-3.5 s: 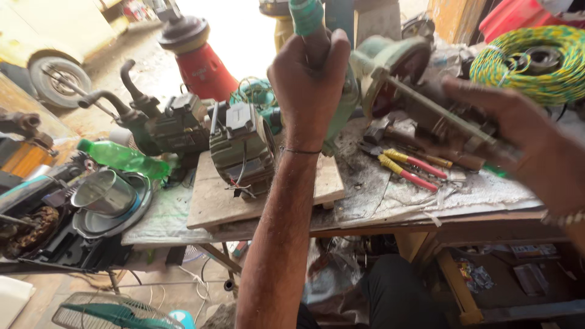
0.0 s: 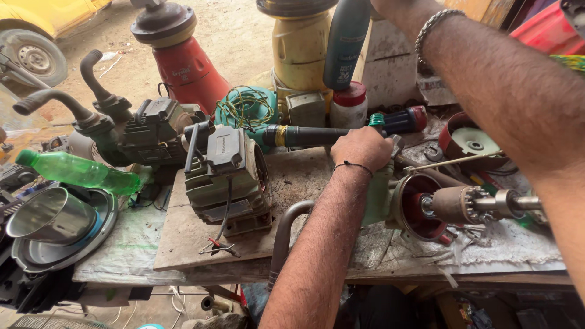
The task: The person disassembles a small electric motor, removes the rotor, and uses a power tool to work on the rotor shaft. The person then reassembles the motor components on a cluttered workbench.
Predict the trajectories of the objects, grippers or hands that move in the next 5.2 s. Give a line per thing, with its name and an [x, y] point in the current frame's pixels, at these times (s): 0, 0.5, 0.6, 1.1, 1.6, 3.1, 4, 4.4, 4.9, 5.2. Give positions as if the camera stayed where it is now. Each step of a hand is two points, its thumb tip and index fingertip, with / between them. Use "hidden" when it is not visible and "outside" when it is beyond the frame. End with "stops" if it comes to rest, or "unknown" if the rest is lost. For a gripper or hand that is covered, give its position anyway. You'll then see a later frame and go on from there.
green pump head with rotor shaft and bent pipe: [407, 203] [409, 207] [408, 207] [411, 208] [411, 207] [403, 205] [378, 198] [379, 201] stops
blue plastic oil bottle: hidden hidden hidden [472, 134] [521, 120] [543, 153] [576, 166] [475, 148] [457, 145] [451, 146]
left hand: [394, 140]/[373, 144] [392, 140]/[371, 143] [392, 140]/[371, 143] [396, 142]/[375, 145] [395, 142]/[375, 142] [286, 224]/[293, 196] [337, 97]/[342, 112] [331, 127]/[327, 119] [341, 145]/[302, 115] [341, 145]/[302, 115]

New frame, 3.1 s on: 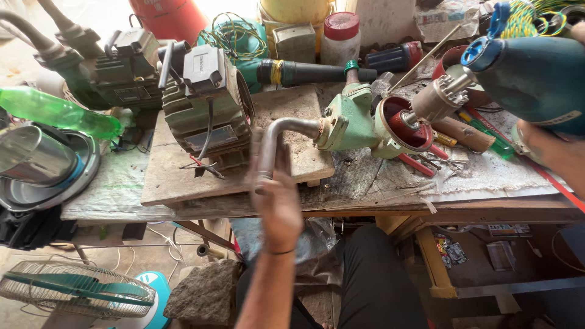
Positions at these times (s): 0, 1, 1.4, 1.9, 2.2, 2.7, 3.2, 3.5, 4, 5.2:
green pump head with rotor shaft and bent pipe: [388, 126] [366, 135] [367, 136] [367, 138] [367, 139] [366, 138] [364, 138] [363, 137] [361, 137] [367, 138]
blue plastic oil bottle: [535, 80] [564, 77] [467, 70] [450, 71] [443, 72] [452, 73] [477, 24] [428, 39] [425, 44] [397, 54]
left hand: [271, 147]/[278, 124] [326, 23]/[332, 42] [320, 56]/[316, 49] [330, 78]/[290, 45] [330, 78]/[289, 45] [326, 79]/[286, 45] [322, 79]/[287, 44] [315, 75]/[283, 45] [308, 78]/[279, 52] [318, 75]/[279, 56]
right hand: [515, 123]/[522, 110] [542, 117]/[553, 56] [480, 93]/[461, 45] [460, 98]/[441, 54] [456, 99]/[438, 53] [473, 90]/[444, 53] [447, 56]/[478, 14] [420, 52]/[438, 18] [420, 50]/[443, 30] [433, 145]/[414, 106]

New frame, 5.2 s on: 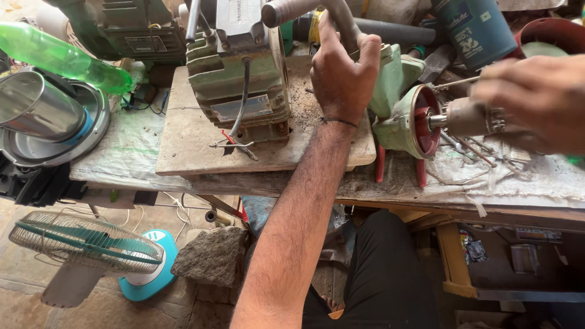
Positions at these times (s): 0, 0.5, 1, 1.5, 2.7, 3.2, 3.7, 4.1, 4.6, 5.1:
left hand: [367, 39]/[321, 11] [371, 37]/[328, 8] [367, 35]/[328, 7] [366, 35]/[321, 8] [361, 38]/[330, 6] [363, 38]/[334, 9] [360, 39]/[330, 9] [362, 38]/[333, 8] [359, 37]/[330, 12] [356, 37]/[327, 9]
right hand: [487, 137]/[473, 88] [494, 136]/[489, 96] [484, 132]/[483, 89] [480, 135]/[468, 92] [475, 115]/[466, 94] [469, 126]/[484, 93] [454, 127]/[472, 92] [493, 109]/[457, 85] [500, 115]/[469, 78] [488, 122]/[478, 80]

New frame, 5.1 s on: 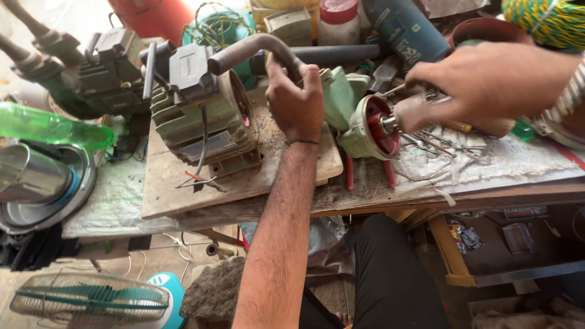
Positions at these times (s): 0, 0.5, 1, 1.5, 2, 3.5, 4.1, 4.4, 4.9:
right hand: [441, 119]/[424, 83] [425, 132]/[397, 99] [411, 132]/[405, 95] [461, 101]/[484, 58] [403, 123]/[415, 110] [396, 120]/[420, 93] [409, 126]/[417, 106] [410, 120]/[422, 95] [395, 119]/[407, 106]

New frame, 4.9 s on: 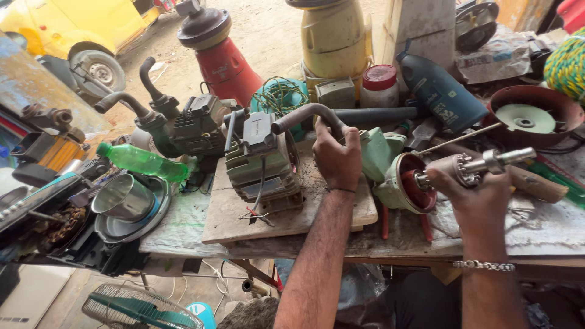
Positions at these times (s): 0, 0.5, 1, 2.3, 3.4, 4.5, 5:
right hand: [432, 177]/[445, 166] [438, 185]/[447, 159] [439, 185]/[455, 162] [441, 174]/[451, 161] [439, 189]/[449, 159] [437, 185]/[446, 157] [441, 186]/[454, 155]

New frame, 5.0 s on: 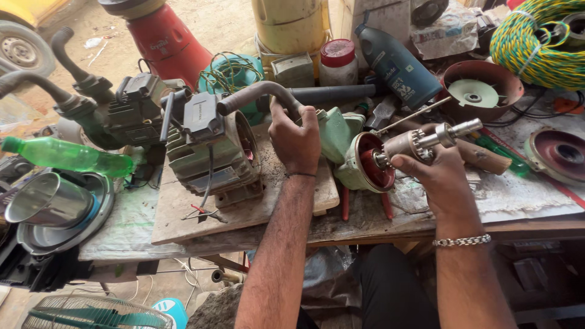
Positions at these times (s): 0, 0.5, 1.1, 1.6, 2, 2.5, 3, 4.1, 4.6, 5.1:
right hand: [398, 163]/[410, 131] [394, 166]/[405, 136] [399, 166]/[411, 135] [402, 162]/[418, 129] [399, 158]/[436, 118] [398, 165]/[431, 119] [401, 161]/[435, 118] [395, 161]/[412, 132] [421, 162]/[415, 131] [416, 152]/[428, 127]

